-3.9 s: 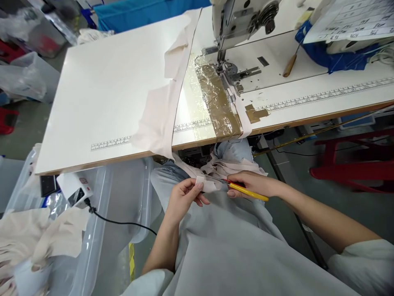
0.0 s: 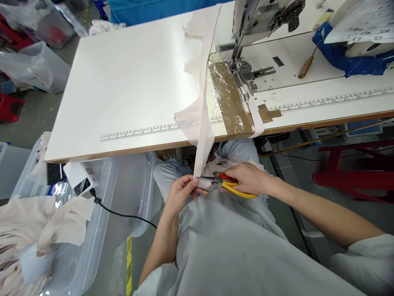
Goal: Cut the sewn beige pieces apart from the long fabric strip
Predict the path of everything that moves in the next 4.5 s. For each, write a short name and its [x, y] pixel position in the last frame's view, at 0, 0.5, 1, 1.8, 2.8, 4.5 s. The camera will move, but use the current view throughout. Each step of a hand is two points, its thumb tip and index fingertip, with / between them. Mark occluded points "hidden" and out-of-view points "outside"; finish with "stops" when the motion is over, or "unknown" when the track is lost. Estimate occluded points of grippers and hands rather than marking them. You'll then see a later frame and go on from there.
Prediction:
scissors with red and yellow handles: [225, 182] [224, 182] [236, 187] [240, 183] [228, 184] [346, 180]
long strip of sewn beige fabric pieces: [198, 105] [198, 106] [200, 101] [154, 100] [152, 102] [168, 101]
left hand: [201, 178]/[200, 184] [204, 178]/[201, 185] [197, 158]/[195, 156] [204, 178]/[203, 182] [201, 177]/[202, 186] [183, 168]/[183, 173]
right hand: [219, 190]/[236, 183] [217, 189]/[234, 182] [227, 191]/[244, 186] [227, 190]/[243, 187] [220, 193]/[238, 185] [320, 186]/[319, 182]

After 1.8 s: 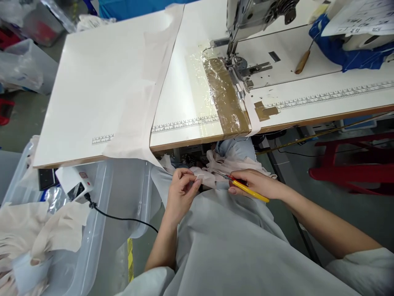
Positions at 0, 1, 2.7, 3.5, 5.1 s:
scissors with red and yellow handles: [238, 183] [226, 184] [343, 177] [223, 186] [243, 208]
long strip of sewn beige fabric pieces: [145, 100] [144, 103] [161, 102] [178, 108] hidden
left hand: [201, 179]/[200, 184] [198, 178]/[199, 187] [179, 170]/[180, 174] [196, 187]/[197, 192] unknown
right hand: [225, 191]/[240, 187] [217, 194]/[236, 185] [318, 184]/[316, 180] [218, 194]/[232, 186] [235, 219]/[250, 213]

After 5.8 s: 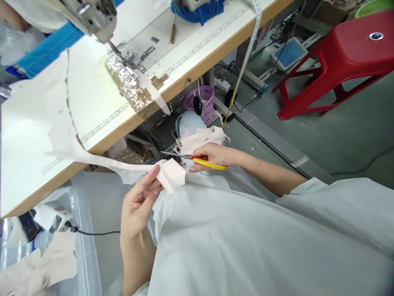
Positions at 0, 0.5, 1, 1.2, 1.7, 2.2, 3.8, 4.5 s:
scissors with red and yellow handles: [197, 160] [191, 157] [176, 154] [171, 155] [172, 156] [170, 156] hidden [166, 157]
long strip of sewn beige fabric pieces: [57, 132] [44, 127] [47, 128] [53, 132] [53, 129] [50, 124] [77, 119] [82, 121]
left hand: [159, 187]/[157, 169] [158, 165]/[161, 171] [145, 160]/[158, 166] [143, 162]/[155, 167] [142, 161]/[152, 168] [142, 159]/[152, 169] [132, 166]/[141, 169] [134, 168]/[147, 172]
right hand: [188, 173]/[205, 163] [181, 169]/[197, 161] [167, 166]/[186, 155] [162, 167]/[181, 156] [166, 166]/[180, 153] [164, 165]/[178, 151] unknown

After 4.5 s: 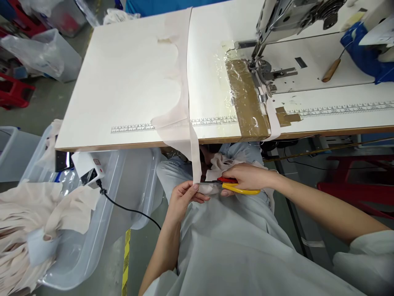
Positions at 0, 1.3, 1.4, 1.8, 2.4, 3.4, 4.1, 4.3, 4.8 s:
scissors with red and yellow handles: [228, 185] [228, 185] [231, 186] [257, 181] [242, 185] [233, 186] [239, 183] [241, 182] outside
long strip of sewn beige fabric pieces: [181, 105] [182, 96] [182, 96] [181, 88] [188, 95] [188, 97] [189, 96] [191, 92] [187, 94]
left hand: [200, 183]/[202, 188] [194, 173]/[188, 166] [190, 166]/[182, 156] [173, 174]/[171, 175] [211, 178]/[210, 185] [211, 179]/[208, 187] [221, 179]/[216, 183] [225, 167]/[219, 167] [196, 91]/[193, 95]
right hand: [222, 192]/[235, 185] [221, 191]/[237, 185] [223, 192]/[240, 187] [242, 185]/[259, 185] [230, 192]/[246, 189] [226, 195]/[243, 188] [227, 191]/[242, 185] [230, 183]/[240, 184] [362, 182]/[353, 193]

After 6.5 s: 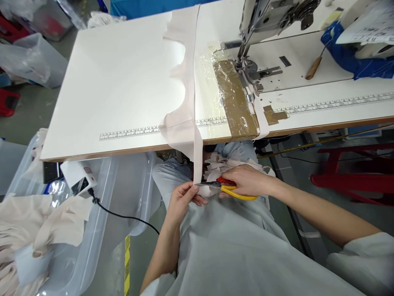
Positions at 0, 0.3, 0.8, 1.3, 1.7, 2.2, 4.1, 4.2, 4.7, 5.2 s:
scissors with red and yellow handles: [225, 187] [224, 185] [254, 185] [242, 185] [233, 185] [229, 185] [341, 188] [306, 188] [232, 188] [225, 187]
long strip of sewn beige fabric pieces: [186, 103] [188, 99] [182, 99] [143, 97] [147, 97] [146, 99] [178, 95] [176, 102] [180, 105] [181, 105]
left hand: [200, 184]/[202, 192] [197, 181]/[198, 184] [178, 163]/[180, 165] [203, 187]/[204, 185] [204, 182]/[204, 185] [202, 180]/[200, 186] [185, 167]/[184, 171] [196, 181]/[195, 185] [200, 187]/[202, 192] [197, 188]/[201, 190]
right hand: [219, 194]/[235, 187] [219, 192]/[236, 185] [241, 190]/[259, 187] [229, 192]/[245, 189] [223, 193]/[237, 188] [220, 195]/[237, 186] [309, 190]/[316, 189] [290, 191]/[293, 192] [222, 199]/[237, 188] [220, 192]/[232, 187]

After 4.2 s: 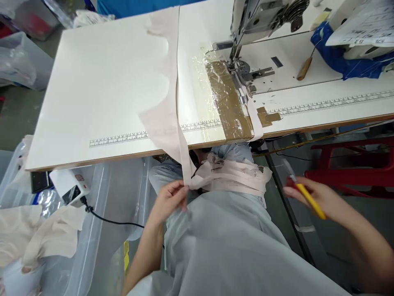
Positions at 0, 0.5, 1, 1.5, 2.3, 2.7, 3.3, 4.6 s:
scissors with red and yellow handles: [300, 187] [228, 190] [222, 189] [221, 188] [247, 183] [245, 180] [241, 182] [226, 188]
long strip of sewn beige fabric pieces: [169, 105] [173, 109] [174, 108] [174, 108] [174, 102] [174, 102] [142, 105] [144, 102]
left hand: [191, 186]/[191, 189] [196, 192]/[199, 195] [193, 192]/[197, 194] [195, 190]/[198, 195] [173, 170]/[175, 173] [187, 163]/[186, 162] [192, 191]/[195, 183] [199, 183]/[200, 191]
right hand: [285, 192]/[288, 192] [219, 202]/[233, 191] [217, 194]/[229, 189] [214, 196]/[227, 189] [233, 186]/[249, 184] [232, 186]/[247, 184] [228, 188]/[241, 187] [218, 197]/[236, 188]

